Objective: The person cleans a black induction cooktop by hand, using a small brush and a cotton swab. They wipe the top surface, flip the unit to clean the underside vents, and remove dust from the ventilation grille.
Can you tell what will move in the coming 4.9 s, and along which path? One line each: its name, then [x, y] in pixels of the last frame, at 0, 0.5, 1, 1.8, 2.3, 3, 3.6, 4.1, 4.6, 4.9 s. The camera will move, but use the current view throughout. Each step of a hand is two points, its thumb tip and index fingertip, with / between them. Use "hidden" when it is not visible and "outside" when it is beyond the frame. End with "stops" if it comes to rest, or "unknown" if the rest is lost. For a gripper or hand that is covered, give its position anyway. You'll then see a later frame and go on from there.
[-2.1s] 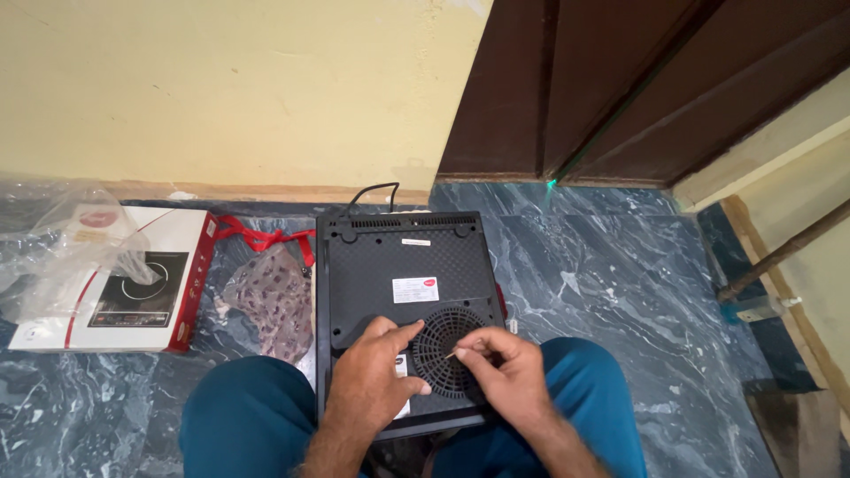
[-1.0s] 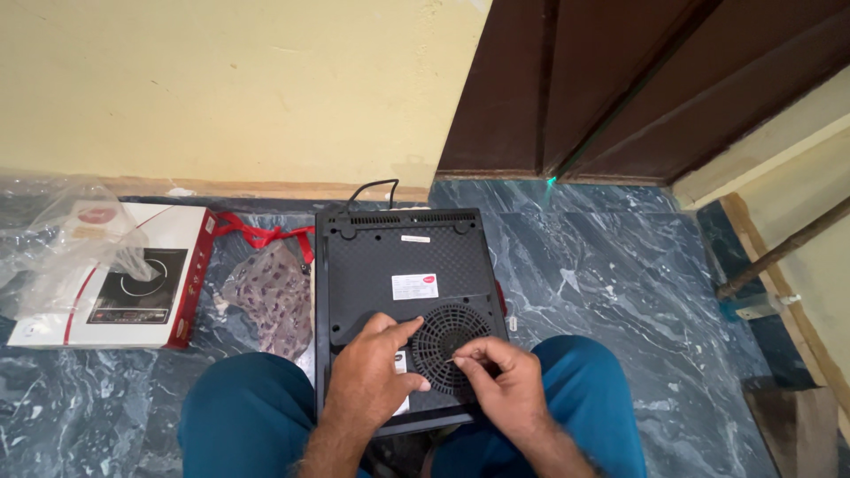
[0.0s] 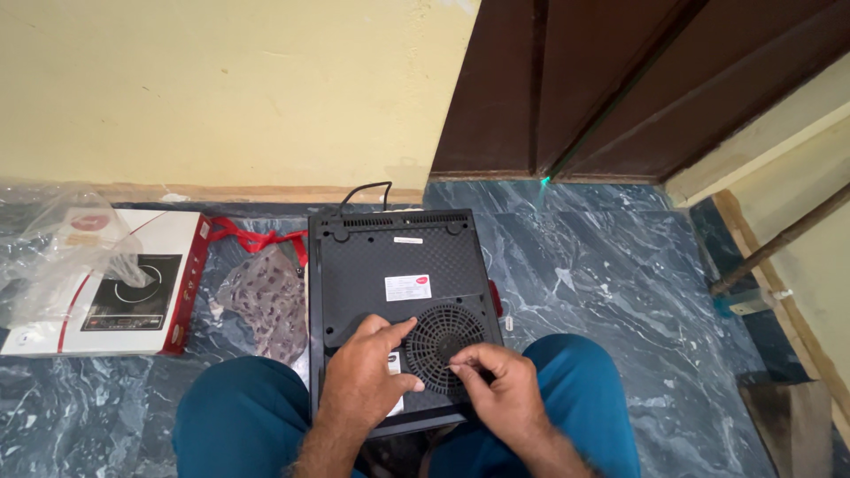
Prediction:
right hand: [456, 368]/[456, 360] [459, 366]/[459, 361] [457, 369]/[456, 363] [455, 376]/[454, 370] [466, 380]/[465, 374] [468, 380]/[466, 375] [465, 378]/[460, 374] [457, 379]/[454, 374] stops

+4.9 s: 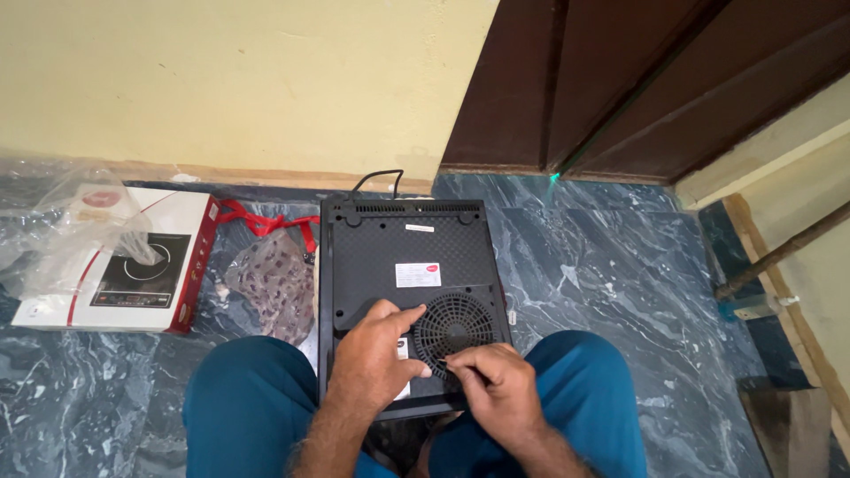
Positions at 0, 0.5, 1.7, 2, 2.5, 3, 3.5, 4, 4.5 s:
thin cotton swab: [444, 360] [448, 349] [480, 353] [479, 346] [473, 355] [477, 333] [458, 355] [454, 367] [485, 405]
left hand: [427, 376]/[424, 302] [426, 376]/[423, 301] [424, 373]/[426, 305] [425, 372]/[426, 306] [425, 373]/[427, 305] [429, 373]/[426, 305] [429, 372]/[428, 304] [430, 377]/[422, 319] [480, 406]/[474, 392]
right hand: [461, 366]/[455, 361] [461, 354]/[459, 348] [489, 353]/[489, 348] [488, 351]/[488, 344] [486, 356]/[486, 348] [486, 342]/[486, 335] [471, 355]/[468, 349] [466, 370]/[466, 364] [490, 408]/[493, 400]

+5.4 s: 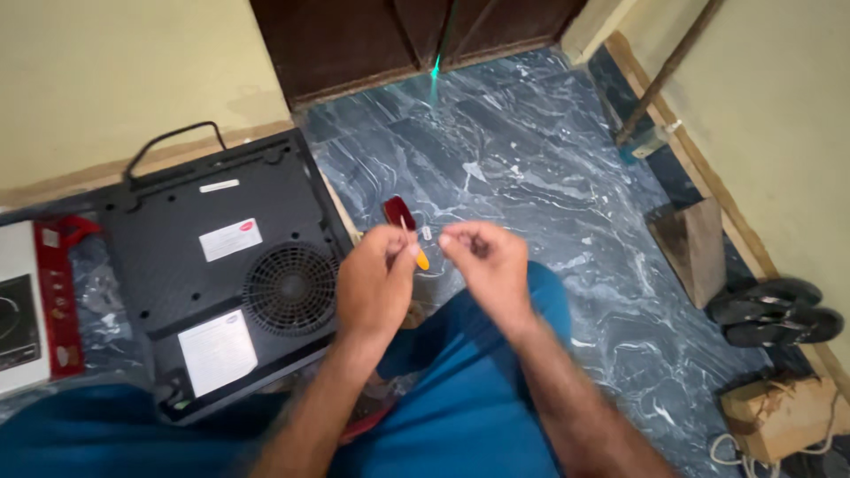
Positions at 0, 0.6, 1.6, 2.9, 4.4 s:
thin cotton swab: [405, 227] [433, 193] hidden [394, 217] [220, 347]
yellow brush with red bristles: [405, 228] [405, 228] [418, 233] [470, 160] [401, 226]
left hand: [417, 244]/[414, 239] [444, 201]/[436, 205] [410, 222]/[409, 225] [396, 234]/[408, 230] [232, 354]/[228, 353]
right hand: [446, 240]/[447, 233] [451, 205]/[450, 199] [425, 272]/[423, 254] [486, 233]/[479, 204] [388, 264]/[399, 241]

